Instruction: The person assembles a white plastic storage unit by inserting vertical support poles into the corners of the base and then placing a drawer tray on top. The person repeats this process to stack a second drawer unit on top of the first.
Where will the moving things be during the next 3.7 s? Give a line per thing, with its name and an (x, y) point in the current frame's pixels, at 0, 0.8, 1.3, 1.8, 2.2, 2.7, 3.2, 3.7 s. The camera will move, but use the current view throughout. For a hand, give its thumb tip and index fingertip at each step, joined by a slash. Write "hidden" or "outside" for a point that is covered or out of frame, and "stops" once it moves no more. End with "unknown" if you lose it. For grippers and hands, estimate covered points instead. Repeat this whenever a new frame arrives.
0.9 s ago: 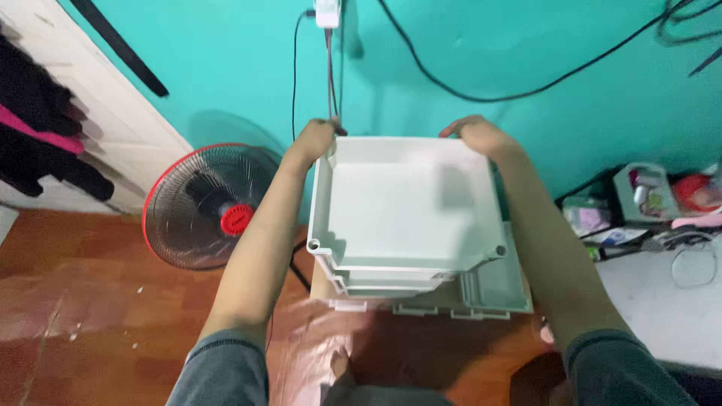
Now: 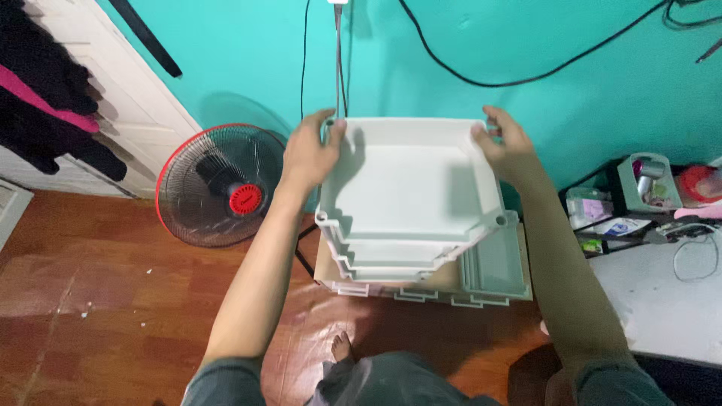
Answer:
white plastic tiered storage rack: (406, 194) (405, 185) (423, 185) (409, 186) (412, 198) stops
left hand: (340, 122)/(329, 111) (298, 184)/(308, 176) (350, 225)/(348, 217) (338, 229)/(338, 221) (347, 259)/(341, 253) (463, 315)/(463, 315) (495, 314)/(495, 317) (495, 291)/(497, 290)
right hand: (474, 131)/(488, 111) (516, 193)/(503, 179) (474, 235)/(478, 219) (465, 238)/(464, 230) (466, 273)/(479, 253) (517, 321)/(512, 313) (556, 329)/(549, 322) (521, 282)/(518, 278)

